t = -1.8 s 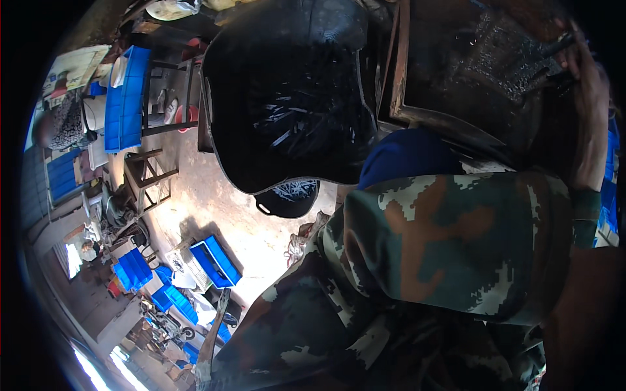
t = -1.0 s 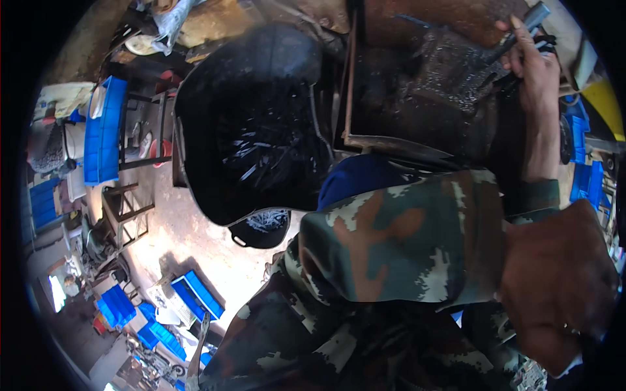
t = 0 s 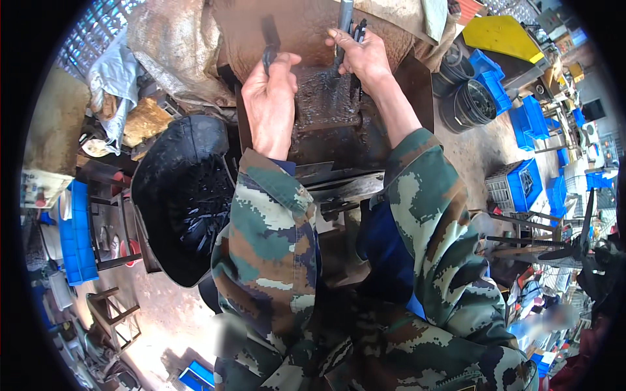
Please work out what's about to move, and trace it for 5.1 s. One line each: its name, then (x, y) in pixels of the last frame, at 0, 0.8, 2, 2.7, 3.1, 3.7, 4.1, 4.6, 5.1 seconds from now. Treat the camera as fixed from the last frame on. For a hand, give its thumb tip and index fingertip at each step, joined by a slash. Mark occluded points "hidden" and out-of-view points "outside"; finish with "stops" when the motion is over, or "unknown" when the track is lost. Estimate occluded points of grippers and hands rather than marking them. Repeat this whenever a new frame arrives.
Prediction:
steel clamp lever handle: (342, 37) (362, 190) (359, 200) (359, 200) (359, 200) (364, 202) (364, 195) (342, 63) (340, 37)
bundle of dark metal plier halves: (357, 44) (363, 184) (387, 118) (391, 132) (397, 127) (373, 184) (369, 183) (361, 85) (353, 65)
dark metal plier half: (283, 74) (283, 74) (349, 100) (378, 101) hidden hidden hidden hidden hidden
dark metal plier half: (269, 57) (307, 86) (321, 79) (317, 114) (317, 118) (272, 75) stops
dark metal plier half: (270, 51) (306, 84) (329, 77) (318, 111) (316, 114) (291, 99) (280, 88) (263, 64) (296, 57)
left hand: (283, 59)/(297, 60) (310, 95)/(301, 95) (327, 94)/(334, 104) (307, 120)/(311, 119) (306, 123)/(310, 119) (285, 108)/(284, 111) (282, 98)/(283, 104) (268, 73)/(280, 73) (300, 64)/(313, 66)
right hand: (328, 31)/(334, 37) (364, 194)/(350, 177) (371, 92)/(369, 96) (399, 94)/(386, 99) (395, 92)/(393, 100) (364, 193)/(353, 178) (369, 195)/(352, 176) (329, 62)/(341, 66) (329, 39)/(338, 42)

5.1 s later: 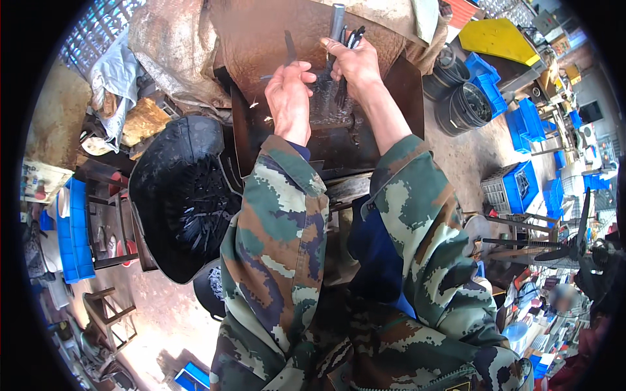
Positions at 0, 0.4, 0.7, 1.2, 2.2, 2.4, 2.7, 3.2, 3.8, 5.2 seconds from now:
steel clamp lever handle: (335, 39) (374, 103) stops
bundle of dark metal plier halves: (347, 66) (350, 76) (349, 67) (402, 89) (450, 168) (488, 243) (489, 309) (453, 292) (450, 289) (423, 362)
dark metal plier half: (291, 59) (302, 59) (288, 62) (360, 64) (409, 111) (391, 97) (393, 93) (367, 90) (367, 91) hidden
left hand: (295, 65)/(308, 68) (304, 65)/(320, 67) (304, 60)/(317, 59) (379, 64)/(381, 73) (424, 127)/(419, 124) (404, 113)/(396, 111) (397, 103)/(391, 104) (367, 97)/(367, 99) (363, 98)/(364, 99) (317, 75)/(321, 76)
right hand: (323, 41)/(333, 44) (358, 41)/(353, 40) (345, 40)/(357, 37) (375, 105)/(380, 98) (459, 201)/(450, 203) (496, 265)/(486, 263) (490, 322)/(486, 321) (452, 294)/(454, 298) (449, 296)/(449, 299) (425, 361)/(418, 361)

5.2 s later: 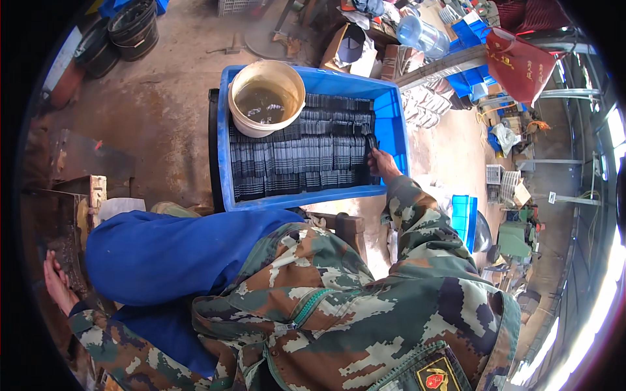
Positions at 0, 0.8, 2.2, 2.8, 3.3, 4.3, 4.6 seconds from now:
right hand: (372, 149)/(369, 157) (370, 147)/(375, 142) (287, 65)/(286, 56) unknown

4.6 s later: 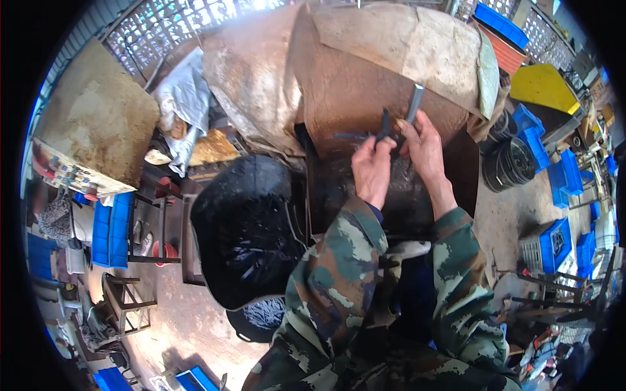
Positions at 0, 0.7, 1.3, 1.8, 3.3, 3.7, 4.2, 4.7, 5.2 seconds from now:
steel clamp lever handle: (411, 113) (409, 107) (414, 211) (405, 263) (405, 260) (405, 260) (407, 264) (431, 216) (420, 105)
dark metal plier half: (350, 135) (350, 135) (350, 135) (350, 135) (424, 191) (447, 200) hidden hidden hidden
dark metal plier half: (384, 132) (371, 126) (369, 139) (376, 173) (381, 183) (387, 184) (381, 180) (366, 162) (348, 141)
left hand: (386, 138)/(392, 142) (377, 131)/(381, 127) (370, 148)/(372, 150) (368, 180)/(362, 178) (361, 181)/(368, 175) (370, 180)/(371, 173) (359, 168)/(352, 165) (382, 145)/(376, 140) (417, 147)/(411, 136)
right hand: (399, 123)/(402, 113) (399, 116)/(403, 111) (404, 219)/(406, 203) (413, 252)/(399, 242) (432, 181)/(423, 179) (434, 190)/(430, 191) (413, 263)/(396, 252) (413, 218)/(413, 203) (414, 110)/(411, 109)

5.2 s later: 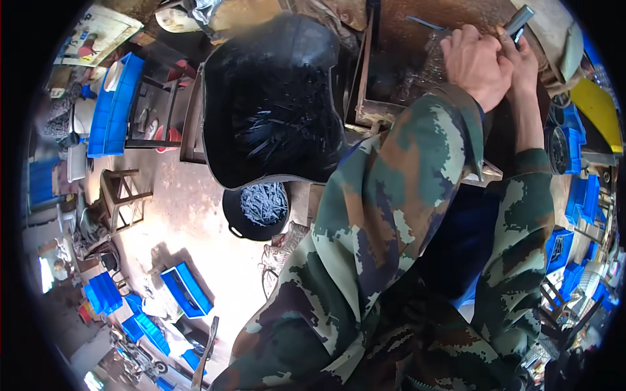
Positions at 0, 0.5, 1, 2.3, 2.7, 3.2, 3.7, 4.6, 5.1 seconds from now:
steel clamp lever handle: (509, 29) (515, 44) (490, 69) (493, 66) (491, 47) (492, 46) (491, 59) (498, 34) (499, 37)
pair of grey metal plier halves: hidden hidden hidden hidden hidden hidden hidden (282, 64) (352, 34)
left hand: (504, 60)/(498, 48) (464, 38)/(456, 34) (286, 131)/(291, 99) (261, 140)/(255, 130) (309, 131)/(300, 112) (316, 121)/(303, 106) (286, 107)/(278, 96) (287, 78)/(294, 72) (336, 37)/(351, 43)

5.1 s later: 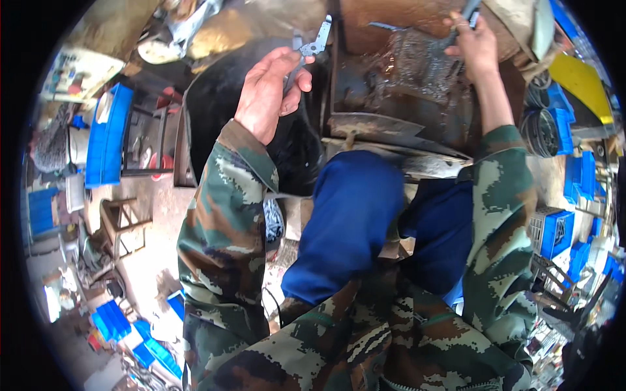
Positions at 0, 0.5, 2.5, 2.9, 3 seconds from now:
steel clamp lever handle: (460, 25) (456, 9) hidden (475, 8) (466, 16)
pair of grey metal plier halves: (308, 51) (442, 6) hidden hidden (439, 11)
left hand: (293, 57)/(310, 60) (435, 4)/(440, 11) (478, 27)/(470, 20) (459, 22)/(455, 21) (445, 21)/(441, 17)

